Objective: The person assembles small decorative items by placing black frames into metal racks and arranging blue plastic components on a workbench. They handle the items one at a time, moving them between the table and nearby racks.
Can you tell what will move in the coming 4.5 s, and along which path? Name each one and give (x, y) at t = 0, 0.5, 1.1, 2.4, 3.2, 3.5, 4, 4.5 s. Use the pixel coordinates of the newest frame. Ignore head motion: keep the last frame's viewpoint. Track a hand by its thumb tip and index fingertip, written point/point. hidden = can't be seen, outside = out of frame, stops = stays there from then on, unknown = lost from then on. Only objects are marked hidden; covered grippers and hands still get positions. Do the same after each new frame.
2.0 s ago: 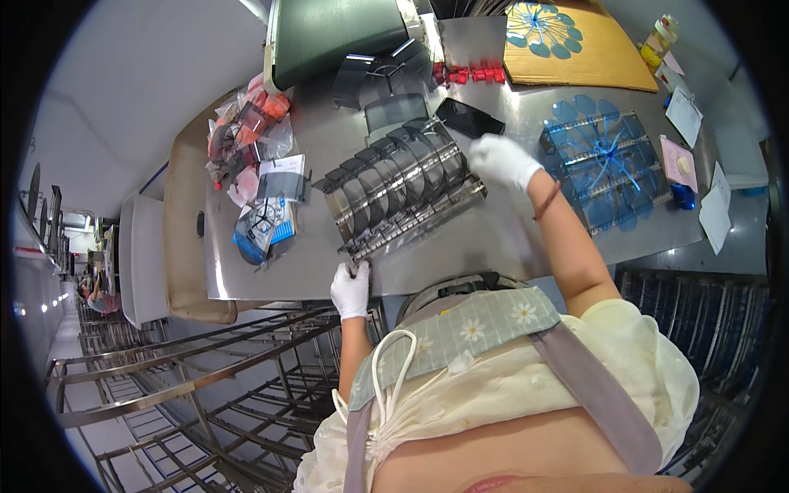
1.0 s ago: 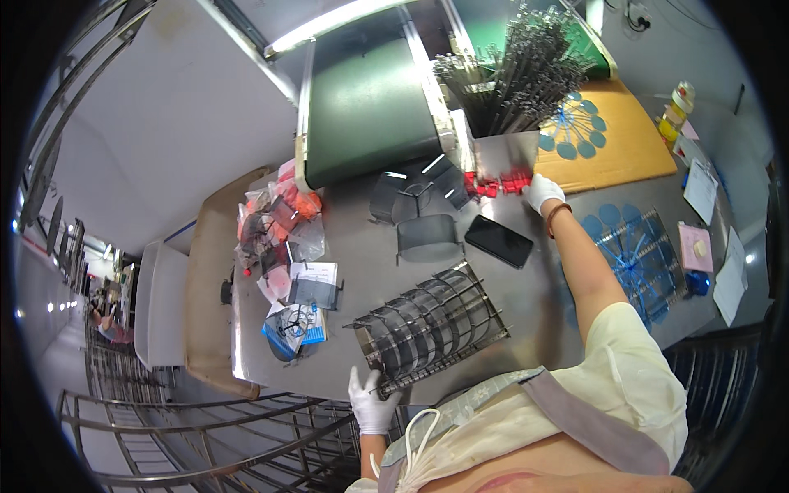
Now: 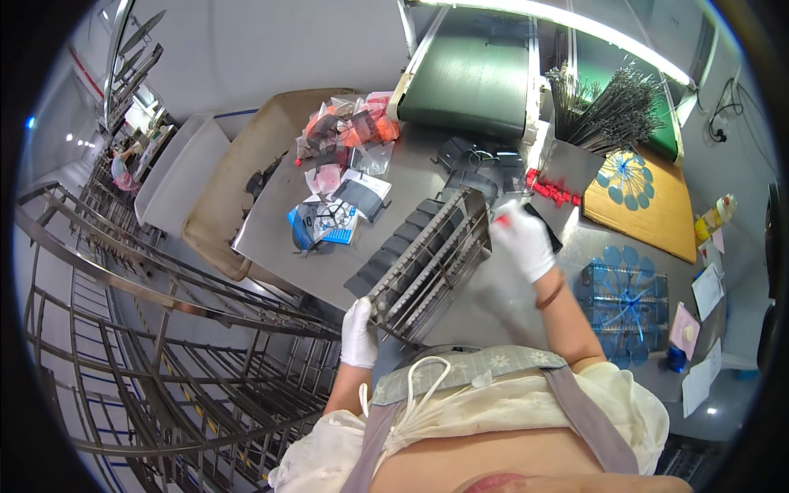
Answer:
metal rack filled with dark lenses: (423, 261) (426, 251) (579, 252) hidden hidden hidden hidden hidden
small red clip: (503, 221) (452, 246) (575, 178) hidden hidden hidden hidden hidden
metal slotted rack: hidden hidden hidden (240, 446) (145, 464) outside (243, 376) (462, 294)
left hand: (361, 298)/(374, 302) (377, 297)/(404, 292) (459, 406)/(520, 388) (254, 425)/(251, 426) (137, 464)/(128, 460) outside (312, 418)/(309, 396) (438, 333)/(445, 323)
right hand: (496, 226)/(501, 221) (443, 250)/(456, 228) (699, 277)/(680, 286) unknown

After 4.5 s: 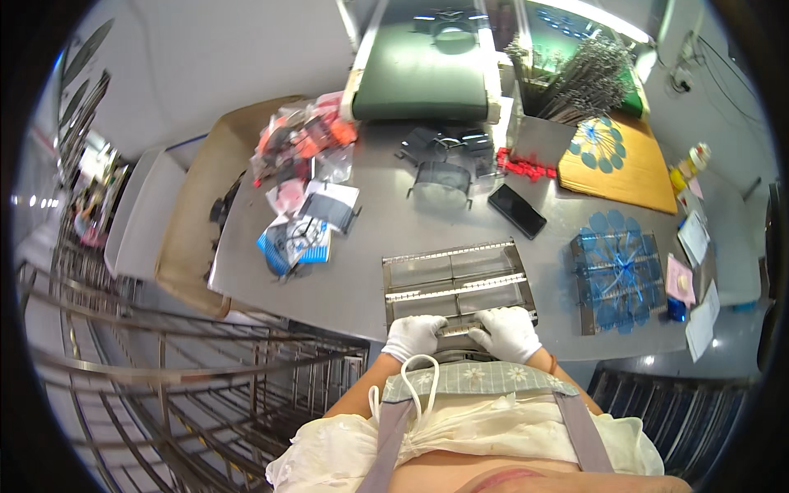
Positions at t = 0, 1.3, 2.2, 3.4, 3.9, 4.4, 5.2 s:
metal slotted rack: (456, 291) (439, 275) stops
black ring frame with lens arms: (446, 150) (331, 230) (271, 250) (319, 267) hidden hidden hidden
dark curved visor lens: hidden (375, 294) (409, 257) (411, 266) stops
dark curved visor lens: hidden hidden (242, 271) (428, 262) stops
dark curved visor lens: hidden (282, 177) (278, 212) (299, 213) (468, 249) (444, 248) (458, 249)
left hand: (440, 335)/(444, 323) (367, 243)/(358, 213) (290, 256)/(252, 233) (320, 275)/(318, 243) (203, 305)/(218, 243) (298, 264)/(304, 261) (299, 237)/(307, 236)
right hand: (472, 330)/(484, 324) (397, 270)/(388, 231) (407, 289)/(437, 263) (395, 277)/(420, 223) (455, 261)/(460, 233) (434, 275)/(440, 261) (466, 267)/(464, 263)

